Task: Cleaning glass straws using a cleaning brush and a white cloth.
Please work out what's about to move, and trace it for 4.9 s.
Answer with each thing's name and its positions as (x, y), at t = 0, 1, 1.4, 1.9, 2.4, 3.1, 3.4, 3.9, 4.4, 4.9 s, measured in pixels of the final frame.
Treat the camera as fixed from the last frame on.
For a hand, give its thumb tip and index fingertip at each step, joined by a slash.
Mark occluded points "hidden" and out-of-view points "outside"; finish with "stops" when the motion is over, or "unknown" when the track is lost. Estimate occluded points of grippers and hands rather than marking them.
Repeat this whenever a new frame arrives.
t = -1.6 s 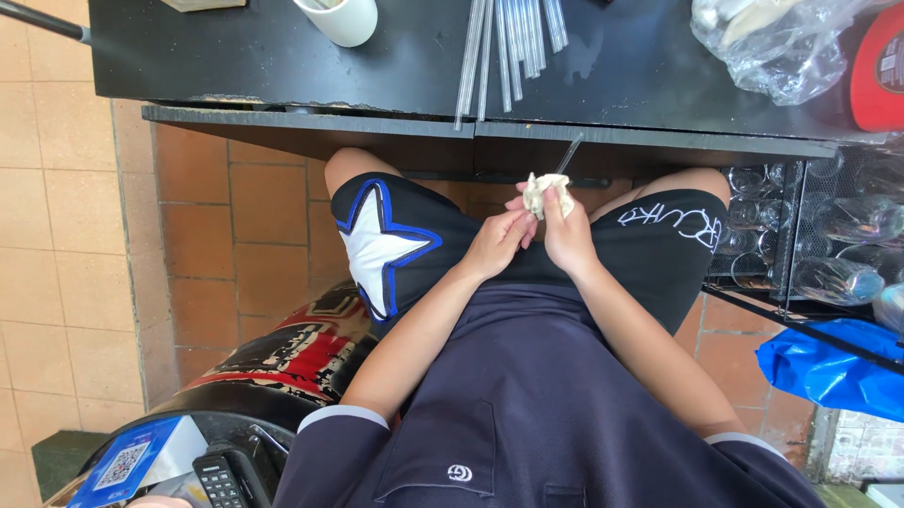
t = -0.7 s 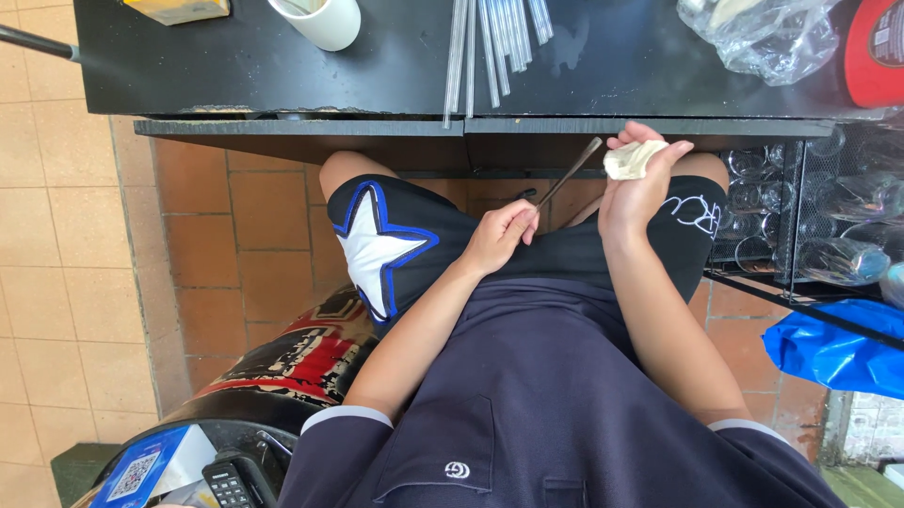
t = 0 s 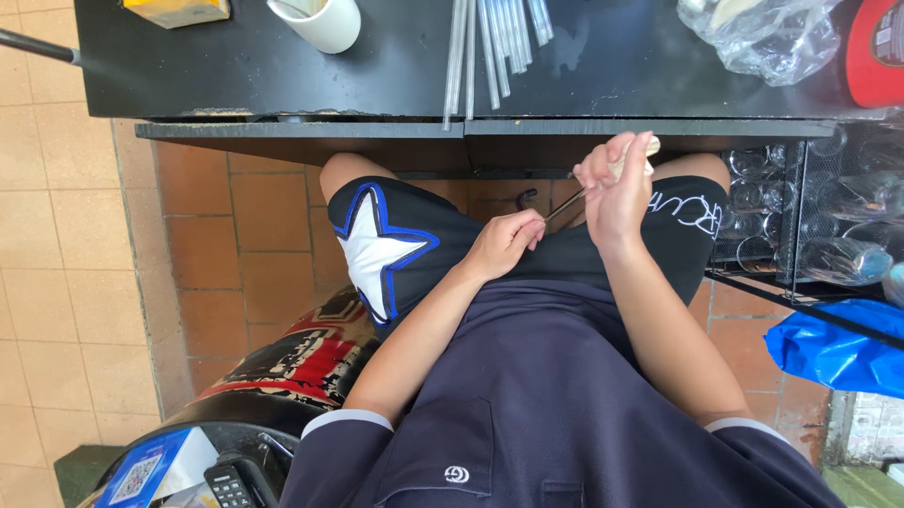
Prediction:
white cloth: (634, 155) (573, 175) (627, 142) (570, 179) (612, 159) (646, 143) (636, 146) (582, 176) (629, 157) (584, 171)
clear glass straw: (575, 199) (573, 169) (591, 177) (577, 167) (579, 178) (584, 181) (579, 180) (581, 158) (574, 184) (581, 161)
left hand: (540, 223)/(538, 236) (546, 203)/(543, 216) (553, 212)/(549, 221) (551, 210)/(548, 215) (552, 215)/(547, 217) (543, 208)/(543, 223) (540, 205)/(543, 220) (544, 211)/(542, 208) (540, 205)/(541, 216) (540, 201)/(540, 213)
right hand: (642, 137)/(608, 155) (583, 165)/(545, 161) (643, 129)/(600, 116) (577, 167)/(543, 165) (617, 146)/(584, 165) (663, 125)/(624, 144) (650, 132)/(615, 144) (583, 167)/(554, 180) (637, 147)/(598, 156) (596, 156)/(562, 167)

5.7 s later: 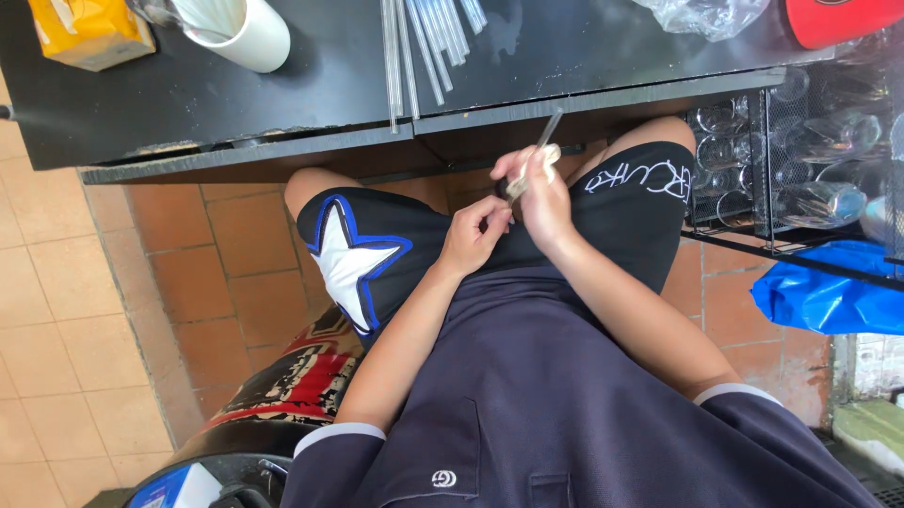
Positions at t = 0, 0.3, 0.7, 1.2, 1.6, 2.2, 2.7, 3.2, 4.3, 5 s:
white cloth: (537, 167) (571, 131) (516, 187) (561, 146) (584, 137) (514, 197) (498, 210) (504, 206) (485, 208) (490, 210)
clear glass straw: (533, 155) (531, 177) (518, 161) (536, 172) (539, 179) (519, 166) (479, 202) (481, 194) (481, 201) (442, 180)
left hand: (506, 211)/(509, 212) (508, 214)/(507, 219) (504, 212)/(506, 213) (510, 211)/(510, 214) (510, 213)/(511, 216) (509, 217)/(506, 217) (449, 180)/(450, 153) (446, 181)/(450, 162) (473, 190)/(478, 178) (390, 170)/(395, 161)
right hand: (544, 150)/(517, 170) (581, 117)/(548, 138) (516, 178)/(496, 193) (586, 124)/(547, 149) (598, 124)/(565, 141) (513, 190)/(497, 201) (484, 211)/(494, 223) (491, 204)/(498, 214) (487, 196)/(485, 204) (491, 200)/(498, 210)

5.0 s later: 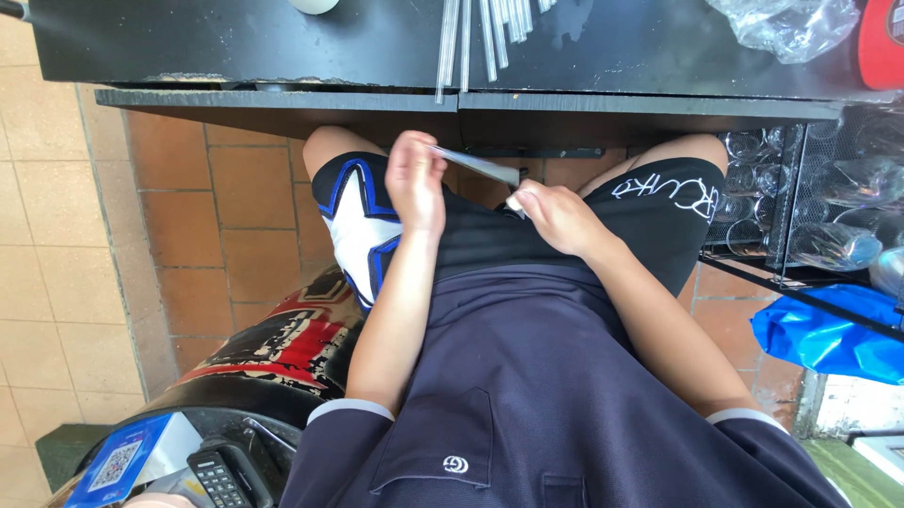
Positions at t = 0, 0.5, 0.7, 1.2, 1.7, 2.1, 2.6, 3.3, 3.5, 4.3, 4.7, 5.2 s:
white cloth: (516, 202) (571, 164) (572, 163) (543, 192) (603, 150) (702, 89) (596, 168) (541, 203) (526, 198) (537, 190) (540, 197) (532, 170)
clear glass straw: (473, 164) (534, 163) (582, 159) (563, 157) (599, 150) (618, 178) (401, 42) hidden hidden hidden hidden hidden
left hand: (421, 145)/(428, 136) (478, 167)/(484, 168) (515, 182)/(515, 182) (541, 210)/(541, 204) (566, 206)/(559, 211) (566, 230)/(557, 237) (416, 103)/(420, 126) (350, 16)/(334, 27) outside (326, 96)/(313, 104) (537, 203)/(530, 185) (525, 190)/(519, 189)
right hand: (519, 191)/(523, 203) (610, 159)/(581, 129) (612, 160)/(586, 123) (561, 178)/(538, 177) (623, 128)/(600, 141) (731, 86)/(698, 94) (618, 150)/(591, 159) (552, 174)/(532, 182) (528, 190)/(527, 177) (530, 194)/(537, 174) (539, 193)/(540, 188) (548, 185)/(551, 183)

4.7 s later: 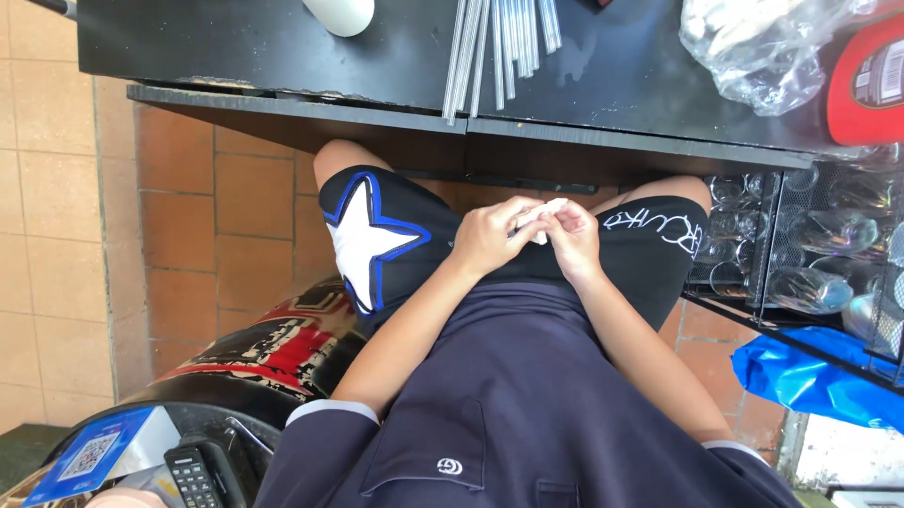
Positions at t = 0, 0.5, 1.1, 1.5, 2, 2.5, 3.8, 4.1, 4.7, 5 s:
white cloth: (544, 217) (537, 191) (560, 231) (554, 212) (554, 213) (552, 202) (520, 233) (507, 226) (521, 230) (506, 210)
clear glass straw: hidden hidden hidden hidden hidden hidden (516, 210) (492, 198) (520, 200) (503, 199)
left hand: (541, 222)/(535, 205) (530, 209)/(524, 208) (522, 199)/(527, 196) (538, 220)/(538, 220) (533, 204)/(536, 206) (518, 190)/(522, 196) (516, 191)/(502, 202) (471, 161)/(469, 180) (523, 192)/(510, 203) (497, 175)/(489, 192)
right hand: (543, 215)/(544, 210) (552, 207)/(555, 206) (583, 199)/(579, 199) (551, 214)/(558, 192) (555, 221)/(561, 202) (569, 208)/(558, 183) (518, 216)/(511, 229) (517, 223)/(513, 235) (523, 203)/(511, 210) (513, 202)/(508, 211)

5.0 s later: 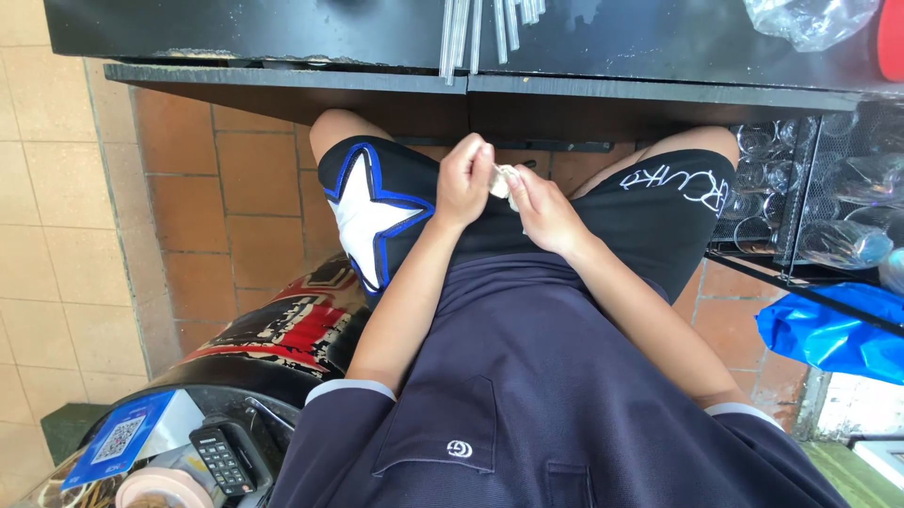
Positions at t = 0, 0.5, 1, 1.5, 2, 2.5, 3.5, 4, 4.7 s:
white cloth: (503, 183) (514, 200) (511, 177) (507, 186) (571, 169) (591, 145) (605, 164) (585, 166) (658, 146)
clear glass straw: (499, 172) (504, 174) (508, 163) (491, 162) (527, 134) (609, 138) (608, 158) (610, 148) (601, 177)
left hand: (491, 147)/(484, 165) (495, 145)/(488, 165) (505, 149)/(496, 167) (467, 131)/(468, 151) (459, 130)/(480, 148) (533, 168)/(553, 171) (549, 188)/(550, 208) (550, 185)/(553, 201) (554, 200)/(569, 203)
right hand: (510, 175)/(505, 184) (519, 179)/(506, 191) (513, 162)/(499, 170) (516, 176)/(510, 186) (583, 160)/(574, 141) (596, 167)/(585, 143) (635, 133)/(616, 138) (597, 155)/(574, 160) (695, 120)/(664, 133)

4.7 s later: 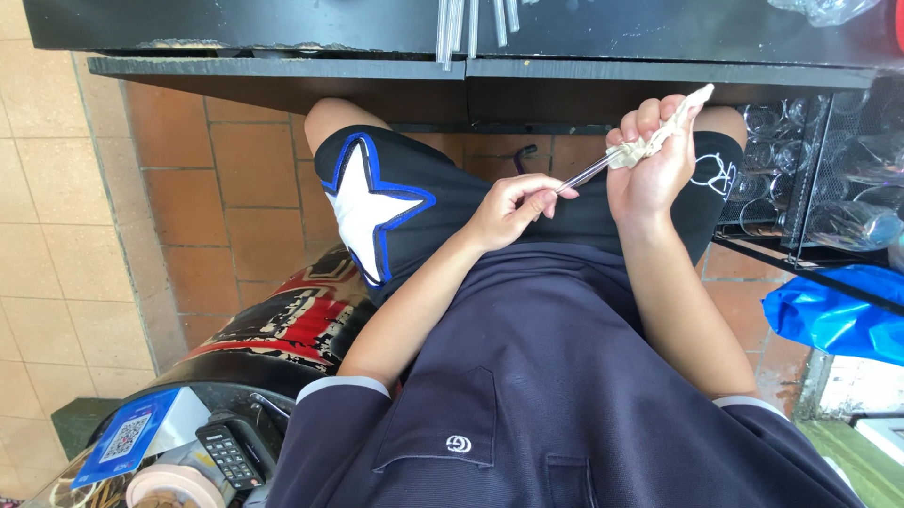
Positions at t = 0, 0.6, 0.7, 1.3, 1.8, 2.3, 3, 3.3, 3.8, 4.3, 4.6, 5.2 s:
white cloth: (658, 133) (554, 161) (551, 162) (614, 127) (583, 139) (569, 151) (590, 135) (561, 148) (607, 99) (561, 146) (566, 155) (522, 178)
clear glass straw: (600, 167) (578, 120) (576, 119) (600, 141) (587, 125) (587, 123) (589, 125) (585, 119) (574, 122) (579, 113) (579, 131) (505, 159)
left hand: (553, 191)/(568, 194) (537, 181)/(547, 192) (539, 182)/(548, 193) (556, 193)/(557, 196) (549, 186)/(546, 190) (543, 175)/(544, 174) (537, 171)/(535, 176) (534, 168)/(533, 171) (534, 171)/(533, 176) (537, 171)/(537, 170) (531, 158)/(527, 156) (490, 138)/(481, 129)
right hand: (697, 105)/(664, 119) (564, 157)/(543, 163) (554, 163)/(535, 165) (629, 114)/(597, 126) (591, 128)/(559, 136) (570, 147)/(532, 138) (597, 128)/(557, 121) (564, 143)/(527, 129) (618, 91)/(572, 80) (560, 142)/(522, 137) (560, 157)/(537, 150) (523, 188)/(512, 179)

